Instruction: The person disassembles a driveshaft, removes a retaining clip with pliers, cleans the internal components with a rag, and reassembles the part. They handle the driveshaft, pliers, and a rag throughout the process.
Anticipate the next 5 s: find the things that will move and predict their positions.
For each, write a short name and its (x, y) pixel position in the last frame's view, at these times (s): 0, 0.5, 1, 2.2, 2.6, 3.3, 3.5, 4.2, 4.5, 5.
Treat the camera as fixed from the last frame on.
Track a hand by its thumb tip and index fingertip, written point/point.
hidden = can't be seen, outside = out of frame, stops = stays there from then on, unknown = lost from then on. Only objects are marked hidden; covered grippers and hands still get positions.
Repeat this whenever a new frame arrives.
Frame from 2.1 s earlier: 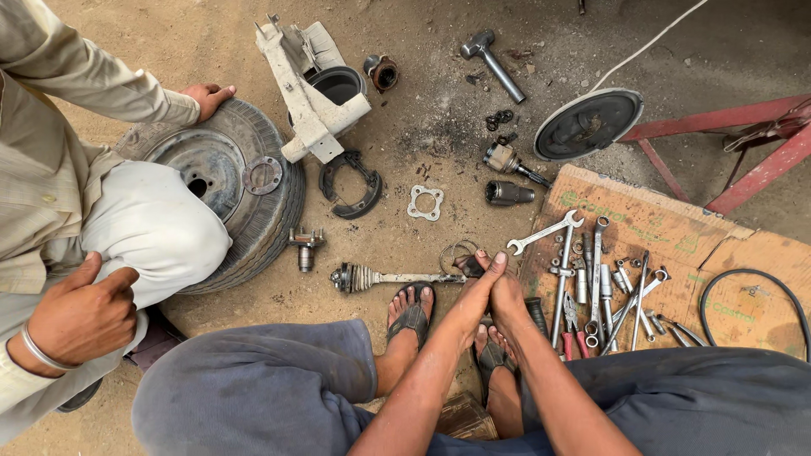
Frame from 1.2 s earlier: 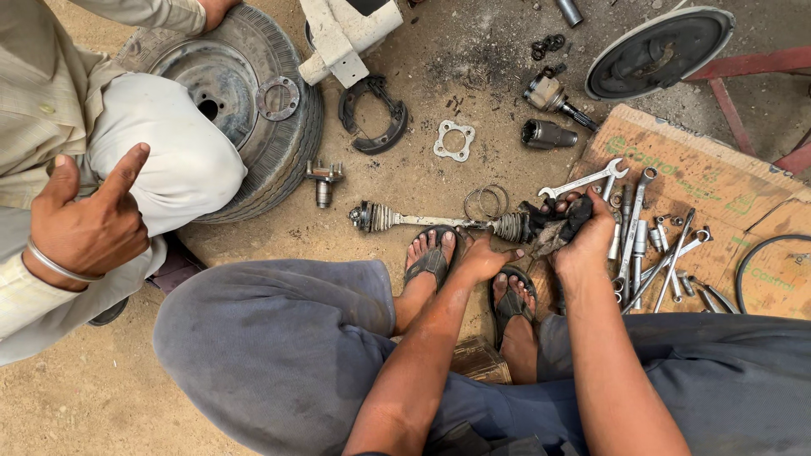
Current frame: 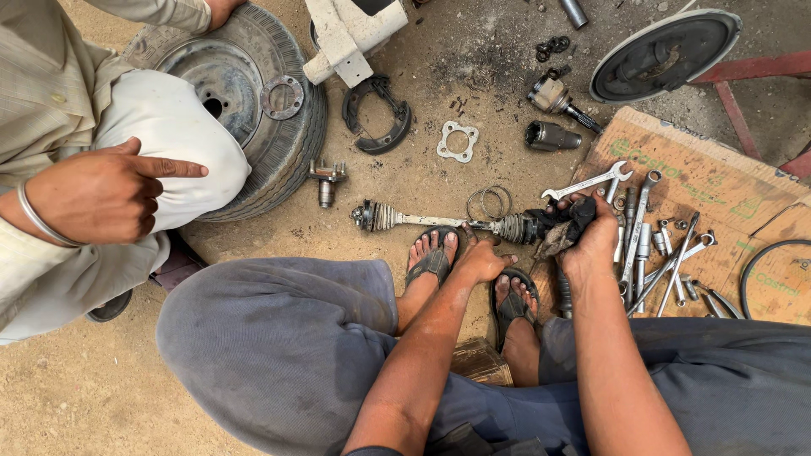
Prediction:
dark greasy rag: (565, 225) (568, 223) (587, 219) (503, 240) (561, 209) (497, 209) (455, 202) (527, 218) (468, 200) (565, 204)
left hand: (517, 258)/(495, 242) (517, 264)/(498, 241) (517, 266)/(498, 245) (528, 268)/(509, 234) (578, 245)/(570, 206) (486, 192)/(494, 188) (450, 179)/(465, 176) (526, 191)/(524, 188) (448, 168)/(469, 185) (553, 195)/(543, 170)
right hand: (598, 193)/(582, 195) (577, 193)/(577, 191) (604, 190)/(595, 191) (512, 227)/(510, 212) (584, 207)/(550, 200) (537, 216)/(497, 189) (563, 215)/(520, 184) (494, 211)/(470, 212) (471, 218)/(464, 217) (561, 191)/(556, 191)

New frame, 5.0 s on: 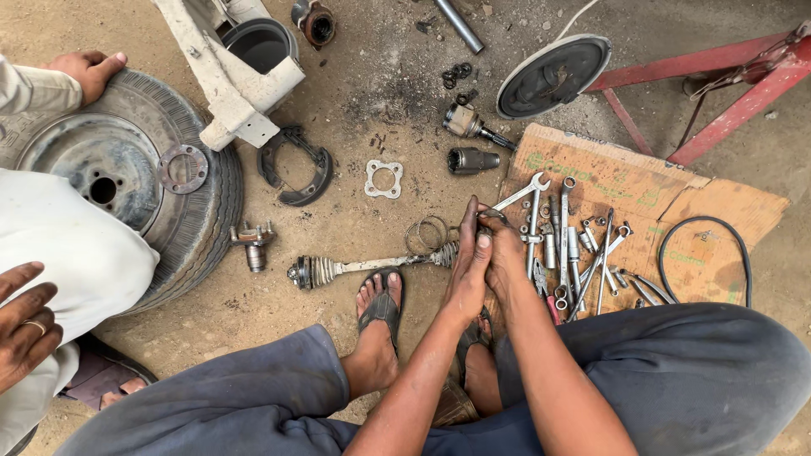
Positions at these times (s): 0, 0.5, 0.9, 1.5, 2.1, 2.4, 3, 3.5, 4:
driveshaft with ribbed boots: (383, 263) (383, 263) (383, 263) (383, 263) (389, 263) (386, 260) (379, 235) (321, 231) (339, 239)
dark greasy rag: (484, 228) (495, 233) (466, 247) (455, 249) (625, 254) (615, 280) (552, 263) (515, 262) (501, 269)
left hand: (469, 230)/(459, 200) (505, 270)/(472, 209) (461, 243)/(420, 193) (505, 263)/(484, 247) (390, 252)/(391, 235) (397, 262)/(394, 251) (394, 231)/(387, 220) (327, 236)/(327, 212) (331, 250)/(331, 211)
right hand: (480, 213)/(476, 212) (494, 224)/(481, 217) (464, 238)/(458, 218) (493, 232)/(471, 249) (693, 206)/(645, 217) (650, 235)/(611, 244) (570, 226)/(549, 233) (524, 231)/(508, 238) (506, 237)/(494, 244)

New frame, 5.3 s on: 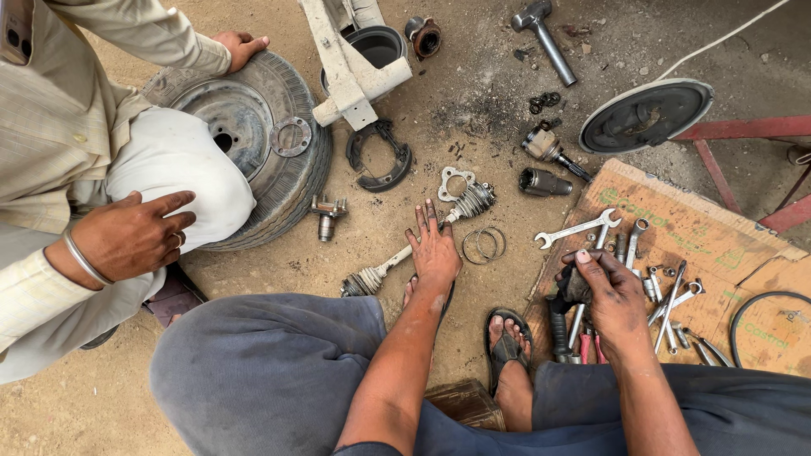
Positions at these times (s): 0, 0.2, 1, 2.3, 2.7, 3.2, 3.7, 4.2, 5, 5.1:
dark greasy rag: (570, 286) (568, 288) (535, 307) (516, 322) (506, 322) stops
left hand: (449, 252)/(447, 220) (450, 255)/(446, 221) (451, 259)/(447, 221) (450, 264)/(447, 222) (452, 255)/(434, 227) stops
right hand: (581, 259)/(567, 265) (578, 257)/(564, 263) (508, 317)/(530, 248) (483, 331)/(482, 273) (486, 327)/(491, 278) stops

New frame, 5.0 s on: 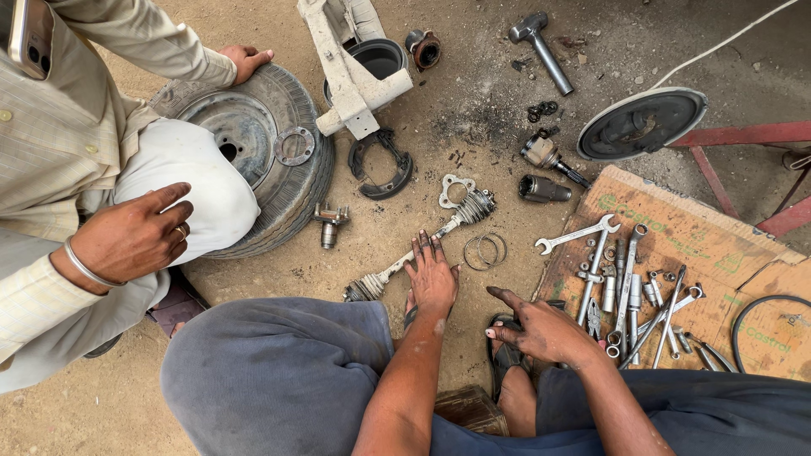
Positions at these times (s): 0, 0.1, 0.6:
dark greasy rag: (511, 328) (512, 328) (516, 311)
right hand: (487, 335)/(494, 289) (489, 334)/(495, 284) (492, 313)/(513, 261)

